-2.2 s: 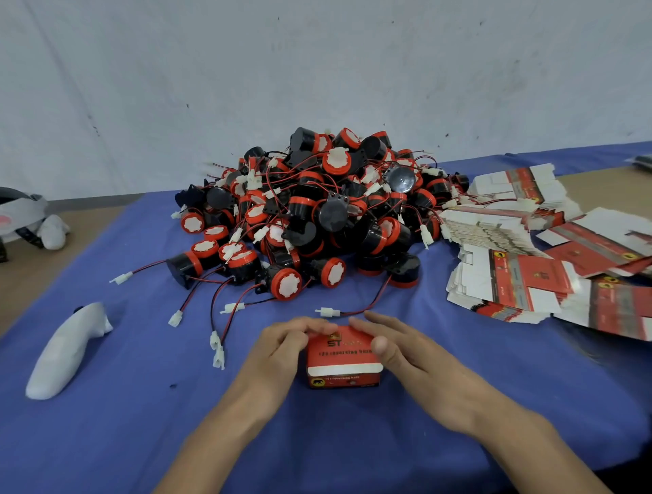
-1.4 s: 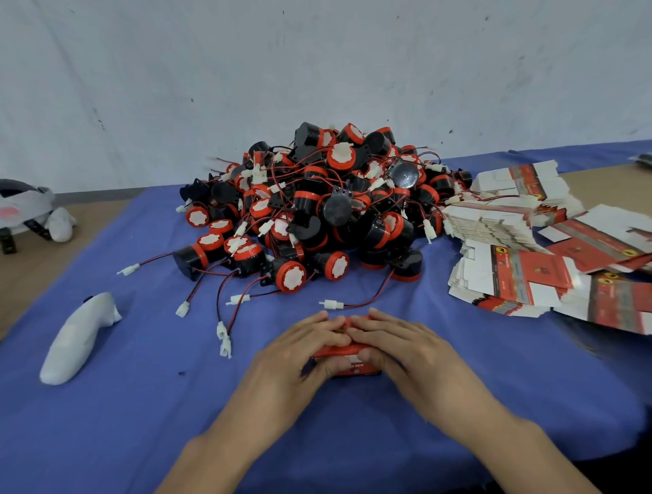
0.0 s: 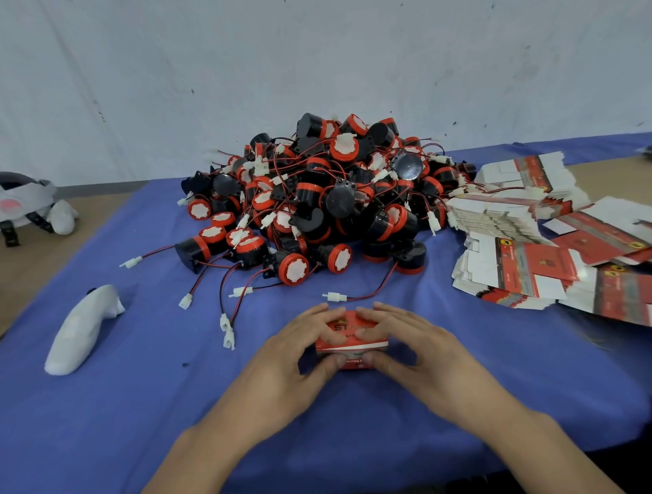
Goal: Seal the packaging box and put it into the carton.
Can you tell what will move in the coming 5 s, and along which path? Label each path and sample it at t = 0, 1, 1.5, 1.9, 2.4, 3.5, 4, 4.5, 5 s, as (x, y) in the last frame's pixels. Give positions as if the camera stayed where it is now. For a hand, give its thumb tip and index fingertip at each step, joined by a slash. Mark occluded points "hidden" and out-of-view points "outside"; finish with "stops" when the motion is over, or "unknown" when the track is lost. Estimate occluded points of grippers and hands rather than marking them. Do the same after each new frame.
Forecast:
red packaging box: (350, 340) (350, 340) (356, 317) (353, 312) (360, 305) (354, 319) (502, 235) hidden hidden
left hand: (347, 359)/(348, 343) (344, 361)/(344, 344) (345, 342)/(332, 292) (347, 287)/(353, 285) (333, 264)/(355, 285) (322, 286)/(349, 290) (296, 279)/(315, 278) (314, 279)/(336, 286) (325, 287)/(349, 291)
right hand: (363, 359)/(351, 338) (367, 357)/(368, 348) (365, 337)/(371, 284) (359, 295)/(361, 278) (384, 276)/(366, 287) (375, 288)/(358, 298) (557, 223)/(522, 218) unknown

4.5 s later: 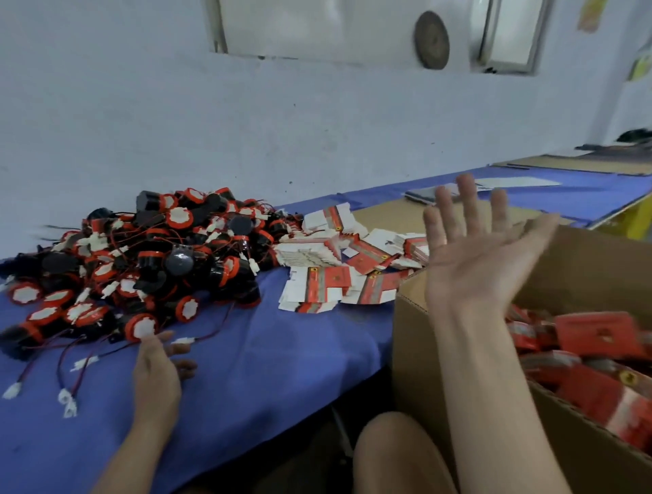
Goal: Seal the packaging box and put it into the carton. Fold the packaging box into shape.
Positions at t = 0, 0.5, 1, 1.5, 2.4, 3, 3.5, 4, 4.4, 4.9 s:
red and white folding packaging box: (318, 283) (318, 283) (320, 279) (261, 267) (212, 316) (221, 319) (231, 298) (206, 318) (180, 320) (194, 321)
left hand: (148, 332)/(174, 334) (158, 336)/(181, 335) (169, 334)/(188, 332) (176, 301)/(194, 301) (171, 306)/(199, 299) (182, 315)/(210, 303) (202, 317)/(211, 290) (164, 308)/(168, 283) (139, 305)/(163, 291) (166, 302)/(212, 309)
right hand: (552, 219)/(490, 186) (228, 309)/(218, 314) (275, 300)/(290, 276) (268, 264)/(257, 273) (212, 285)/(216, 274) (220, 295)/(223, 293) (226, 301)/(240, 260) (220, 307)/(213, 267) (202, 301)/(196, 280) (208, 280)/(189, 327)

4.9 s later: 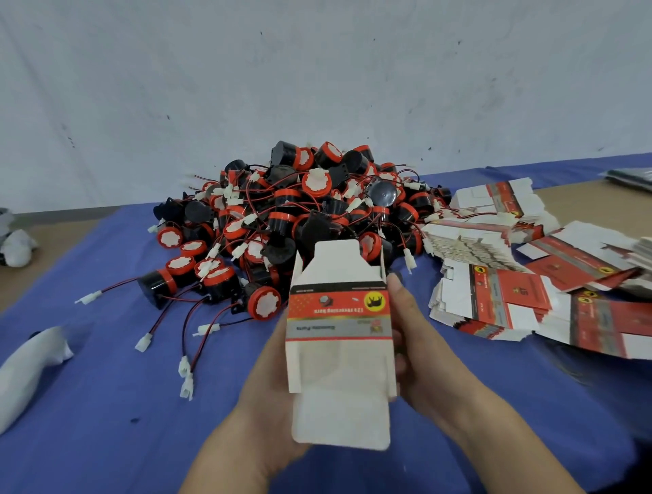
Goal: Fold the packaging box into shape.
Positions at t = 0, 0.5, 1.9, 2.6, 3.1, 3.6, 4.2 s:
red and white folding packaging box: (340, 326) (369, 324) (358, 332) (342, 331) (325, 345) (348, 326) (338, 341)
left hand: (314, 298)/(367, 315) (280, 291)/(310, 303) (352, 321)/(366, 279) (350, 315)/(343, 268) (326, 347)/(328, 300) (322, 297)/(350, 285) (344, 323)/(340, 300)
right hand: (380, 277)/(342, 344) (380, 293)/(361, 275) (415, 283)/(374, 294) (386, 303)/(359, 265) (326, 336)/(328, 292) (365, 329)/(361, 297) (319, 361)/(341, 275)

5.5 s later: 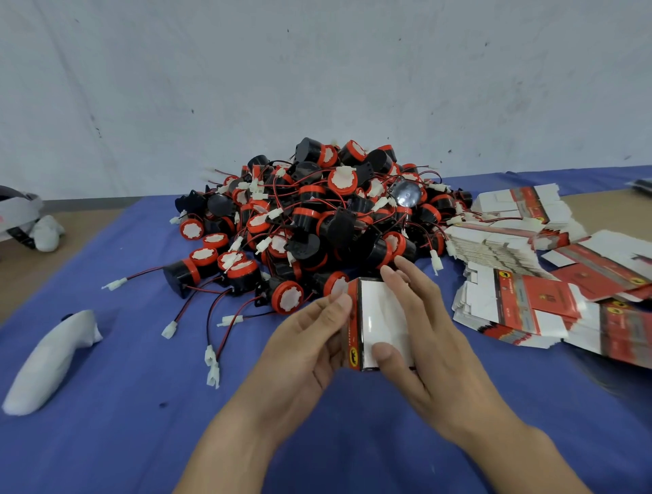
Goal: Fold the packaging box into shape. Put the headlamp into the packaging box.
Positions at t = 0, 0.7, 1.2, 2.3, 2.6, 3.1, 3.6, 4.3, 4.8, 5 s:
red and white folding packaging box: (377, 326) (353, 325) (389, 346) stops
black and red headlamp with wire: (285, 295) (285, 295) (285, 295) (415, 287) (417, 295) (393, 299) (406, 302) (418, 302) (382, 284) (373, 281)
left hand: (348, 300)/(374, 295) (362, 355)/(371, 348) (285, 303)/(258, 277) (392, 317)/(391, 262) (377, 295)/(396, 273) (363, 288)/(368, 283) (378, 292)/(382, 287) (388, 316)/(397, 275) (356, 291)/(351, 264) (365, 292)/(344, 261)
right hand: (375, 342)/(381, 265) (362, 371)/(371, 293) (374, 387)/(390, 298) (399, 313)/(409, 248) (407, 315)/(407, 273) (396, 301)/(387, 284) (407, 278)/(381, 278) (436, 284)/(363, 287) (431, 284)/(373, 286) (408, 307)/(417, 257)

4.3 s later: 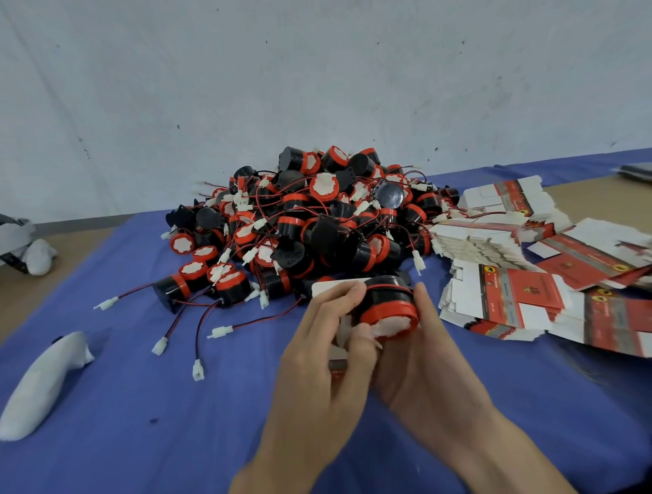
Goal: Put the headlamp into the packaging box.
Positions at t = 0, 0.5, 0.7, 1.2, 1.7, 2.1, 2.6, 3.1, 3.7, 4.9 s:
red and white folding packaging box: (341, 351) (341, 351) (341, 351) (341, 351) (341, 351) (345, 346) (334, 335) (322, 337) (333, 325) (336, 342)
black and red headlamp with wire: (386, 306) (347, 291) (336, 289) (351, 296) (331, 290) (323, 294) (335, 317) (331, 338) (337, 341) (331, 342)
left hand: (360, 322)/(368, 280) (326, 298)/(321, 272) (332, 300)/(313, 271) (346, 316)/(331, 282) (324, 307)/(308, 276) (303, 296)/(299, 275) (313, 313)/(317, 293) (317, 324)/(326, 322) (311, 334)/(317, 349) (290, 369)/(314, 343)
right hand: (411, 286)/(340, 293) (399, 287)/(346, 292) (378, 312)/(387, 261) (385, 311)/(376, 303) (446, 275)/(420, 290) (354, 366)/(375, 286) (332, 365)/(353, 302) (332, 377)/(339, 310) (344, 365)/(328, 310) (334, 359)/(333, 328)

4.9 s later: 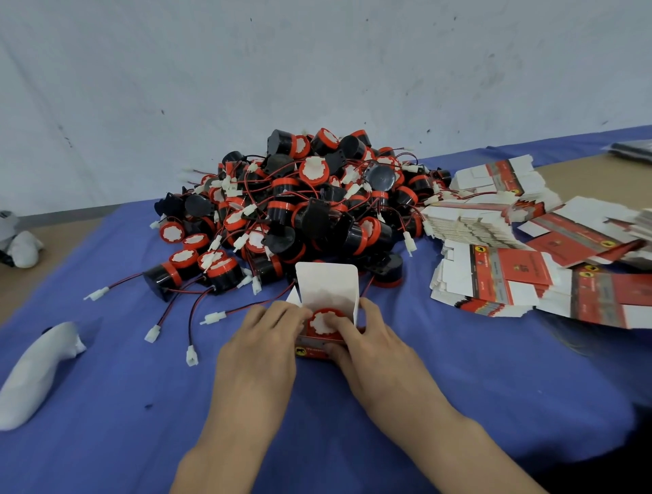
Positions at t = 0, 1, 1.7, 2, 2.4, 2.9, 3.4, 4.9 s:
red and white folding packaging box: (326, 322) (326, 323) (325, 324) (323, 323) (317, 320) (323, 308) (323, 343) (320, 356)
black and red headlamp with wire: (324, 324) (325, 325) (325, 325) (325, 326) (325, 322) (332, 313) (327, 341) hidden
left hand: (284, 351)/(306, 325) (292, 336)/(294, 333) (313, 348)/(308, 345) (317, 349)/(306, 346) (312, 340)/(303, 321) (272, 326)/(289, 293) (310, 329)/(312, 318) (295, 342)/(323, 328)
right hand: (326, 340)/(325, 311) (326, 341)/(323, 311) (329, 344)/(323, 313) (329, 344)/(322, 311) (331, 341)/(321, 308) (343, 339)/(330, 303) (334, 368)/(356, 283) (339, 371)/(344, 342)

